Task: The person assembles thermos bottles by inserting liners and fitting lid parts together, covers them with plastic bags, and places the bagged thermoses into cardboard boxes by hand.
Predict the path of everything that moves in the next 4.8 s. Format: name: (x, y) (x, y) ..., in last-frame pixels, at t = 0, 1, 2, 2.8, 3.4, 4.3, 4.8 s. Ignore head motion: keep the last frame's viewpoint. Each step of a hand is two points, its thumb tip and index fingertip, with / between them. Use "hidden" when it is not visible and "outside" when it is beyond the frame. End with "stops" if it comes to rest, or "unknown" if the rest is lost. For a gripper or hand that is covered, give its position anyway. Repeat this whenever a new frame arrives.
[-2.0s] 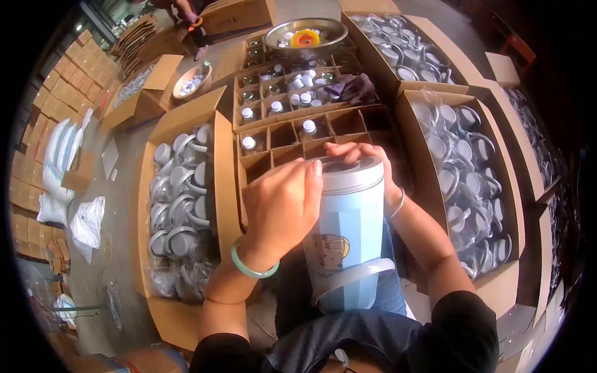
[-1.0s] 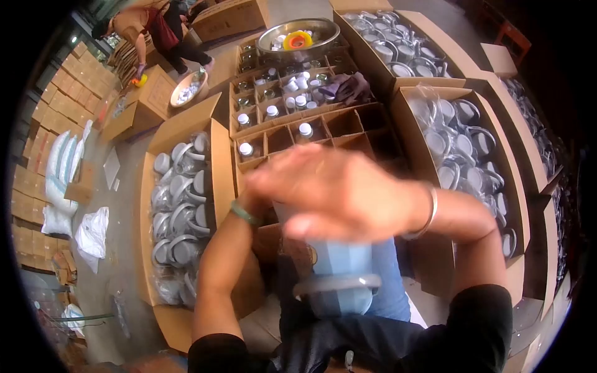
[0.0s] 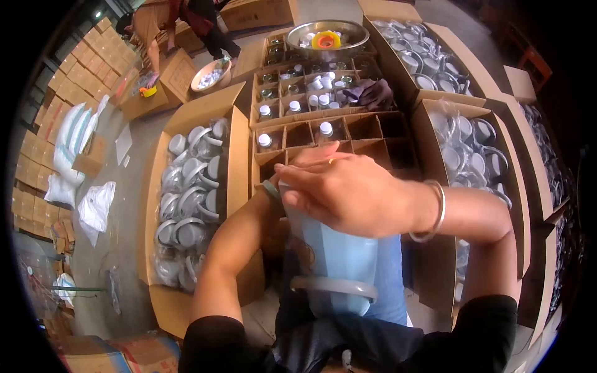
light blue thermos: (336, 250) (381, 276) (353, 234) (353, 234) (353, 234) (295, 252) (218, 255)
gray thermos base cap: (291, 189) (413, 217) (361, 167) (361, 167) (361, 167) (252, 197) hidden
clear plastic bag: hidden hidden (331, 126) (327, 103) (331, 146) (278, 236) (235, 283)
left hand: (320, 135)/(355, 159) (373, 207)/(377, 200) (308, 108)/(320, 113) (276, 69)/(289, 65) (271, 166)/(265, 156) (311, 338)/(306, 331) (162, 273)/(161, 247)
right hand: (297, 202)/(294, 178) (384, 212)/(389, 200) (354, 131)/(340, 118) (362, 96)/(372, 51) (391, 153)/(391, 150) (338, 294)/(327, 284) (271, 254)/(267, 247)

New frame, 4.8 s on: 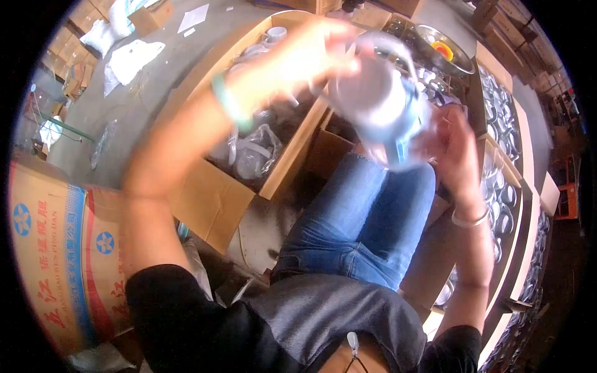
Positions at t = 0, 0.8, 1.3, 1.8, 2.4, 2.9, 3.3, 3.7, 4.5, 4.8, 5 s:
light blue thermos: (382, 104) (277, 72) (280, 60) (283, 85) (253, 127) (281, 88) (290, 87) (270, 123) stops
clear plastic bag: (396, 131) (283, 78) (284, 67) (282, 101) (266, 122) (280, 94) (292, 95) (268, 127) (280, 116) hidden hidden
cream thermos with bear picture: hidden hidden hidden hidden hidden hidden hidden hidden (294, 40) (318, 31) (349, 33)
clear plastic bag: hidden hidden hidden hidden hidden hidden hidden hidden (293, 55) (299, 63) (355, 82)
left hand: (359, 69)/(372, 55) (266, 18)/outside (254, 20)/(254, 7) (250, 96)/(245, 85) (210, 156)/(228, 121) (272, 72)/(298, 55) (265, 71)/(297, 58) (243, 103)/(268, 112) (281, 22)/(287, 18) outside outside
right hand: (426, 131)/(428, 124) (335, 21)/(347, 21) (333, 32)/(337, 30) (289, 143)/(285, 139) (264, 196)/(259, 191) (289, 137)/(289, 137) (313, 135)/(314, 130) (268, 183)/(259, 165) (329, 133)/(329, 116) (319, 97)/(351, 64) (360, 129)/(368, 117)

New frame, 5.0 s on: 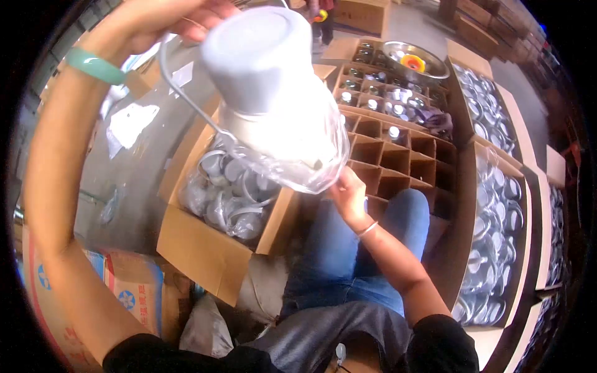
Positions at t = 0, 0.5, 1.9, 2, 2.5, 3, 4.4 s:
cream thermos with bear picture: (278, 107) (437, 190) (417, 182) (414, 188) (416, 183) (423, 174) (425, 180)
gray thermos base cap: hidden hidden (429, 138) (424, 140) (425, 142) (431, 133) (385, 115)
clear plastic bag: (294, 154) (420, 259) hidden hidden hidden hidden hidden
silver glass liner: (394, 135) (394, 135) (394, 135) (394, 135) (394, 135) (394, 135) (439, 106)
left hand: outside/(239, 12) (437, 37)/(413, 56) (410, 138)/(409, 125) (409, 144)/(403, 131) (420, 156)/(412, 121) (406, 155)/(429, 120) (412, 105)/(415, 103)
right hand: (327, 182)/(331, 170) (443, 277)/(465, 253) (448, 154)/(445, 145) (446, 154)/(439, 146) (448, 144)/(432, 132) (454, 136)/(426, 125) (462, 97)/(459, 81)

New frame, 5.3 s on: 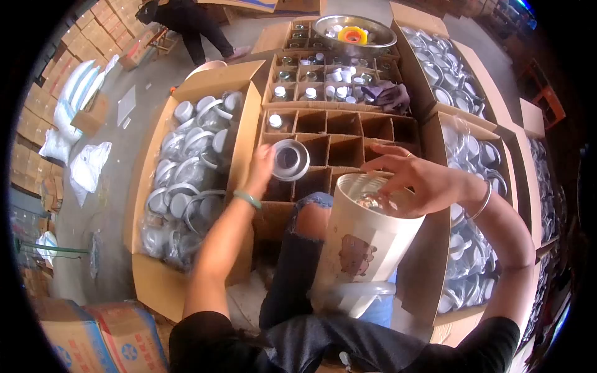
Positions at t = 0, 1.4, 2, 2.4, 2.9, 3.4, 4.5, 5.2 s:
cream thermos with bear picture: (366, 244) (369, 238) (375, 229) (373, 231) (372, 242) (373, 254) (357, 246) (357, 251)
gray thermos base cap: (289, 159) (378, 130) (383, 169) (390, 171) (375, 178) (375, 183) (356, 174) (366, 182)
silver glass liner: (373, 200) (378, 184) hidden hidden hidden hidden hidden hidden
left hand: (277, 150)/(279, 152) (343, 139)/(350, 104) (352, 167)/(363, 150) (376, 164)/(383, 162) (344, 157)/(363, 161) (339, 156)/(363, 171) (310, 128)/(346, 140) (350, 158)/(379, 158)
right hand: (392, 216)/(392, 205) (420, 121)/(396, 94) (417, 166)/(385, 159) (411, 142)/(372, 154) (406, 177)/(386, 172) (404, 187)/(394, 176) (396, 173)/(375, 149) (371, 182)/(369, 163)

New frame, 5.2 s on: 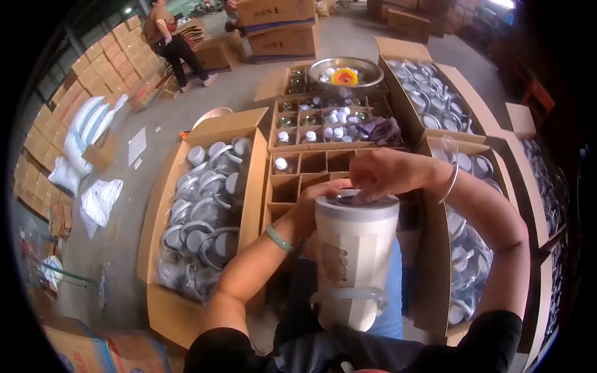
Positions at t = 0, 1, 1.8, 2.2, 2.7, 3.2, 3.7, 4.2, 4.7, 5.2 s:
cream thermos with bear picture: (354, 259) (354, 351) outside (358, 333) (358, 301) (356, 307) (350, 278) (351, 260) stops
gray thermos base cap: (356, 203) (376, 330) outside (378, 307) (372, 255) (370, 273) (355, 227) (354, 195) stops
clear plastic bag: hidden hidden hidden hidden hidden hidden (369, 94) (314, 131) (311, 128) (325, 138)
left hand: (342, 186)/(366, 184) (343, 291)/(382, 239) (347, 346)/(400, 287) (346, 280)/(375, 240) (340, 233)/(355, 214) (331, 243)/(349, 222) (331, 209)/(342, 206) (334, 138)/(337, 145) (340, 140)/(336, 118) (326, 144)/(327, 138)
right hand: (359, 202)/(358, 188) (394, 340)/(370, 319) outside/(360, 370) (368, 322)/(405, 290) (354, 264)/(393, 244) (362, 228)/(359, 216) (418, 57)/(420, 58) (365, 159)/(349, 148) (353, 127)/(350, 119) (360, 126)/(358, 127)

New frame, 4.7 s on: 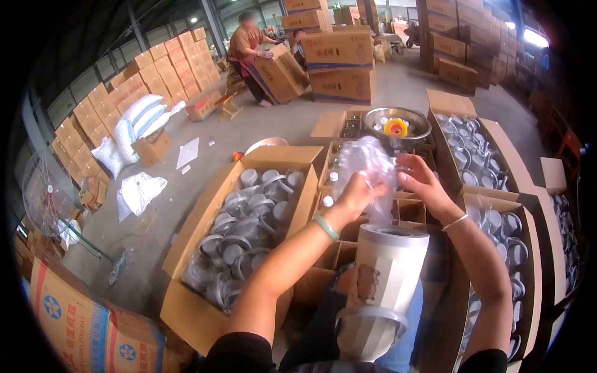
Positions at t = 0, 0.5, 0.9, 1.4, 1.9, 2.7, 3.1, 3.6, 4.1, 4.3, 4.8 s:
cream thermos with bear picture: (381, 289) (381, 289) (381, 289) (381, 289) (381, 289) (381, 289) (402, 300) (389, 302) (387, 309) (386, 308) (376, 309)
gray thermos base cap: (394, 234) (394, 234) (394, 234) (394, 234) (394, 234) (394, 234) (417, 233) (414, 243) (410, 245) hidden hidden
clear plastic bag: (366, 173) (376, 183) (380, 187) (380, 180) (375, 184) (385, 249) (422, 247) (409, 253) (406, 257) (404, 257) (384, 273)
left hand: (388, 186)/(387, 167) (377, 188)/(377, 183) (376, 182)/(381, 183) (388, 190)/(395, 185) (378, 186)/(385, 180) (359, 275)/(351, 266) (333, 299)/(334, 271) (335, 287)/(335, 263) (358, 276)/(364, 255) (360, 284)/(356, 264) (357, 342)/(353, 310)
right hand: (400, 177)/(398, 170) (406, 176)/(404, 177) (409, 176)/(400, 160) (391, 192)/(386, 161) (396, 194)/(392, 167) (424, 278)/(422, 274) (430, 331)/(430, 331) (414, 338)/(414, 349) (397, 347)/(410, 353) (422, 334)/(426, 334) (386, 339)/(392, 333)

